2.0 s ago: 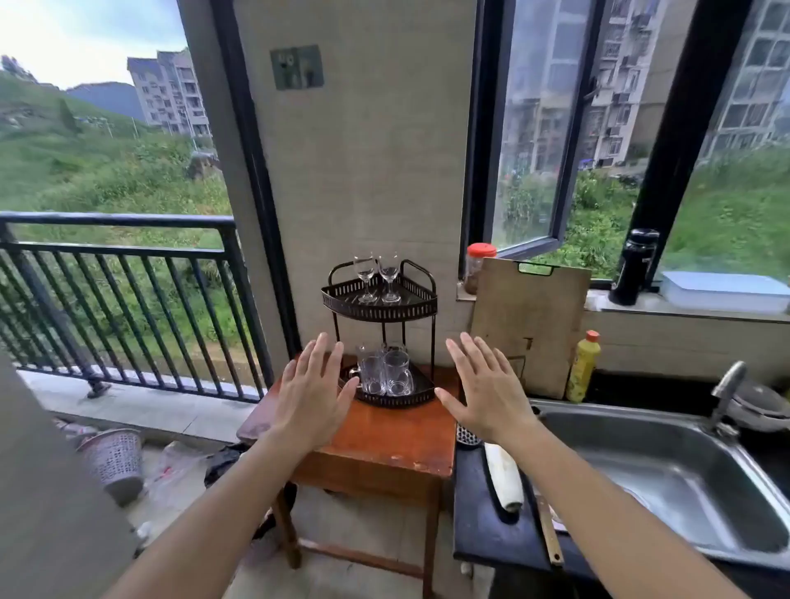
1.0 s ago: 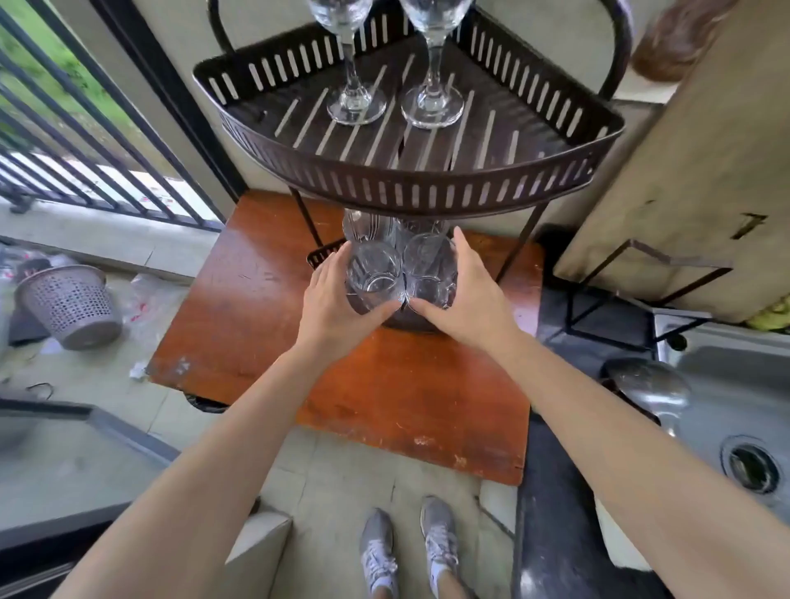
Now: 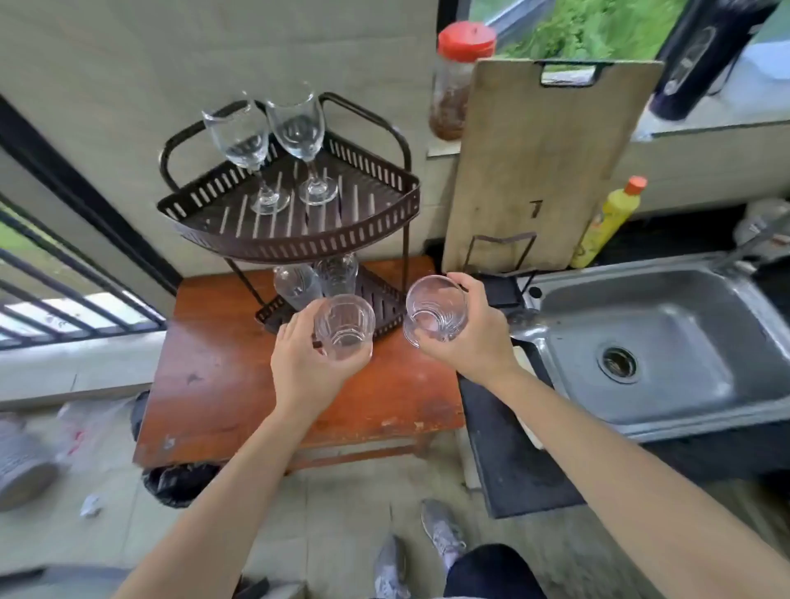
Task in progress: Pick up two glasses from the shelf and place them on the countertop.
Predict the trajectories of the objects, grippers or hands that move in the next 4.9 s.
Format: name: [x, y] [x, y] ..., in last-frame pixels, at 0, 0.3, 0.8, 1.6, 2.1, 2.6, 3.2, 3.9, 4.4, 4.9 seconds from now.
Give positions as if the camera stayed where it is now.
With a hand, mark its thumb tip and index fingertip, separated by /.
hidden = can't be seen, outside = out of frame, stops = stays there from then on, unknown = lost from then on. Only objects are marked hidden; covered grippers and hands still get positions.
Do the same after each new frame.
tall faceted glass mug: [344, 329] [526, 325] outside hidden hidden hidden hidden hidden hidden hidden
tall clear glass mug: [436, 310] [675, 372] outside hidden hidden hidden hidden hidden hidden hidden
left hand: [367, 345]/[334, 303] [549, 357]/[529, 297] outside unknown
right hand: [415, 335]/[445, 279] [620, 388]/[692, 339] outside unknown

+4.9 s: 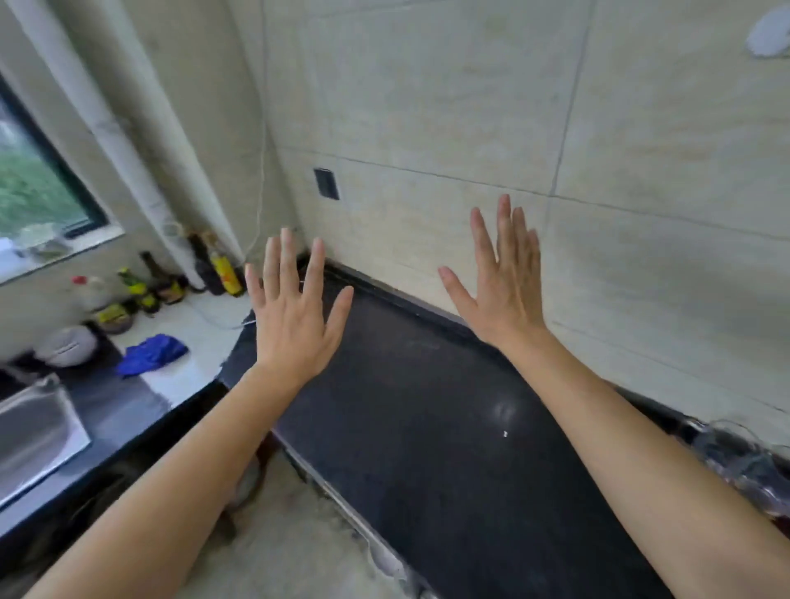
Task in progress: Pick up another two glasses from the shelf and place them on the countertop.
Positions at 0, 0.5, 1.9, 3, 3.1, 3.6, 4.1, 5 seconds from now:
left hand: [344, 290]/[314, 243] outside outside outside outside outside outside outside
right hand: [446, 266]/[480, 208] outside outside outside outside outside outside outside

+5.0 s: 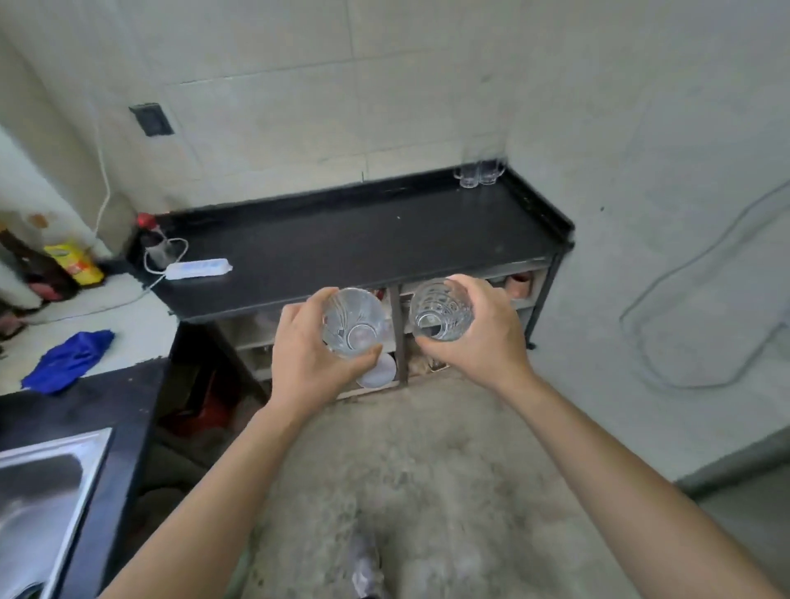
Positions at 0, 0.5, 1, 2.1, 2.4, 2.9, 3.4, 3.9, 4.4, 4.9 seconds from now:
ribbed glass cup: [354, 322] [431, 171] [474, 152] [479, 178] stops
grid-patterned glass cup: [441, 310] [487, 178] [515, 163] [500, 182] stops
left hand: [379, 350]/[340, 290] [443, 181]/[427, 151] [488, 155]/[470, 136] [490, 176]/[474, 167] [488, 178]/[473, 168] [480, 147]/[459, 141] [407, 89]/[386, 77] [281, 163]/[226, 147] unknown
right hand: [420, 340]/[446, 283] [467, 186]/[493, 157] [502, 163]/[518, 150] [494, 178]/[505, 168] [494, 179]/[500, 165] [508, 155]/[512, 131] [440, 82]/[444, 60] [289, 141]/[255, 101] outside unknown

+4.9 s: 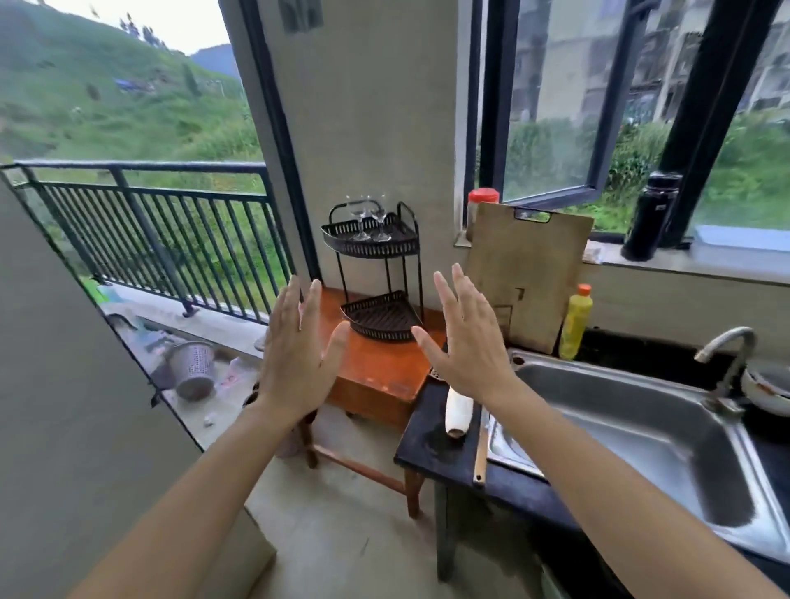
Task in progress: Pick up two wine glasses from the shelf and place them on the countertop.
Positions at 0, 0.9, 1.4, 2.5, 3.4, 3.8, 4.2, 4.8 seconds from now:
stemmed wine glass: [358, 216] [358, 216] [359, 211] [419, 185] hidden hidden hidden hidden
stemmed wine glass: [379, 216] [379, 216] [379, 213] [460, 218] hidden hidden hidden hidden
left hand: [344, 321]/[315, 280] [338, 201]/[332, 186] [359, 201]/[353, 188] [412, 178]/[420, 161] unknown
right hand: [417, 329]/[439, 277] [372, 211]/[398, 187] [368, 212]/[395, 191] [445, 219]/[469, 196] unknown

